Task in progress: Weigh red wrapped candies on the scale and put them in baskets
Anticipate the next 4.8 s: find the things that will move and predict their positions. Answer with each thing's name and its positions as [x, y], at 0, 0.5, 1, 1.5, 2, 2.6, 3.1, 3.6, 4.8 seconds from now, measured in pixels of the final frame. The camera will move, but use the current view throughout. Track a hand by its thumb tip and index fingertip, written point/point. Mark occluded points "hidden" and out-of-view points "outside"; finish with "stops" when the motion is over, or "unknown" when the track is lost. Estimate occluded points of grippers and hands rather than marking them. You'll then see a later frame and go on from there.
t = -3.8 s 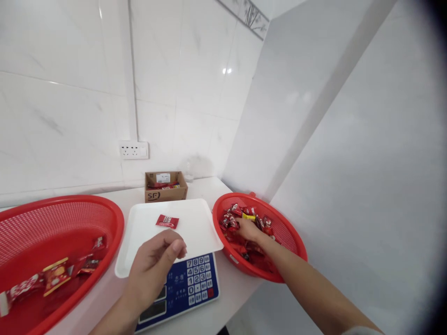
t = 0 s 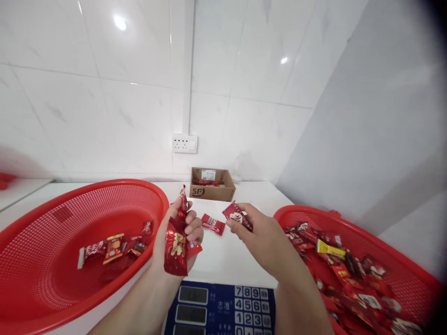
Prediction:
dark red candy with round white emblem: [238, 217] [235, 224] [235, 224] [235, 224] [234, 231] [250, 212] [260, 215] [262, 209] [277, 207]
dark red candy with round white emblem: [183, 201] [186, 204] [184, 198] [181, 196] [188, 197] [225, 213] [239, 220] [239, 218] [249, 212]
red candy with gold lettering: [176, 251] [184, 251] [214, 238] [222, 241] stops
small orange-red candy: hidden hidden hidden hidden [189, 216] [206, 223] [205, 220] [216, 227] [232, 241]
small red candy with pale picture: [193, 248] [198, 250] [197, 249] [192, 247] [196, 250] [203, 266] hidden hidden hidden
left hand: [181, 202]/[188, 207] [185, 203]/[191, 210] [188, 197]/[189, 210] [182, 194]/[189, 205] [192, 196]/[193, 208] [226, 218]/[223, 226] [220, 214]/[217, 210] [233, 228]/[227, 211] [230, 245]/[237, 237]
right hand: [231, 218]/[230, 219] [227, 231]/[224, 217] [229, 239]/[216, 241] [243, 220]/[235, 214] [235, 239]/[228, 227] [249, 207]/[237, 206] [247, 213]/[244, 221] [246, 209]/[247, 220] [250, 207]/[261, 218]

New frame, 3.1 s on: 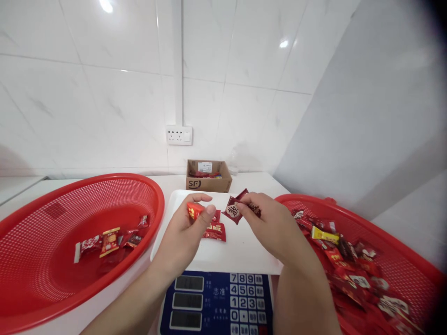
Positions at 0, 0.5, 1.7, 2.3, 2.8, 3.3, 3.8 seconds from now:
dark red candy with round white emblem: [249, 203] [246, 194] [258, 190] [244, 202] [235, 209] hidden hidden
dark red candy with round white emblem: [233, 210] [232, 208] [242, 201] [220, 234] [227, 231] [250, 211] [237, 215]
small orange-red candy: [196, 211] [209, 218] [226, 231] hidden hidden [229, 228] [229, 228]
small red candy with pale picture: hidden hidden hidden [194, 223] [210, 213] [220, 236] [214, 250]
left hand: [212, 204]/[210, 201] [226, 217]/[221, 201] [225, 235]/[232, 227] [184, 200]/[185, 187] [216, 219]/[216, 201] [223, 236]/[230, 241] [216, 210]/[220, 192]
right hand: [241, 202]/[238, 211] [239, 198]/[240, 209] [243, 196]/[254, 206] [218, 225]/[202, 224] [224, 208]/[220, 216] [253, 195]/[247, 195] [242, 203]/[234, 196]

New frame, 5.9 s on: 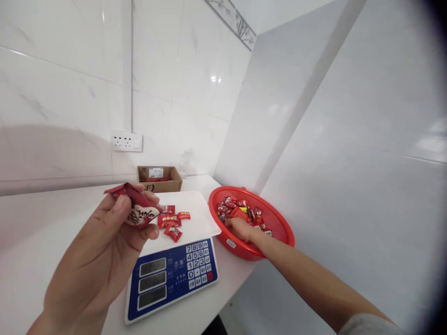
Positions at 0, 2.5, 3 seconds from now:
dark red candy with round white emblem: [131, 195] [169, 206] [159, 193]
dark red candy with round white emblem: [141, 215] [163, 212] [153, 205]
left hand: [133, 197]/[141, 190] [169, 209]/[173, 198] [161, 196]/[160, 181]

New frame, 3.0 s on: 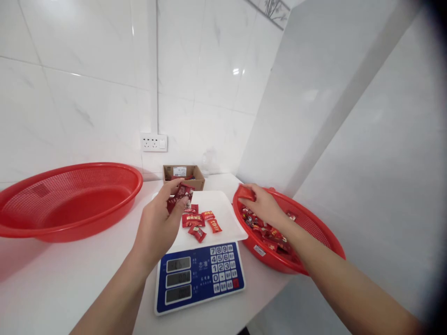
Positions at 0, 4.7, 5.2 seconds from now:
red candy with gold lettering: [193, 220] [207, 208] hidden
small orange-red candy: [207, 215] hidden [196, 212]
left hand: [185, 196]/[184, 181] [237, 226]/[225, 212] [205, 213]/[197, 212]

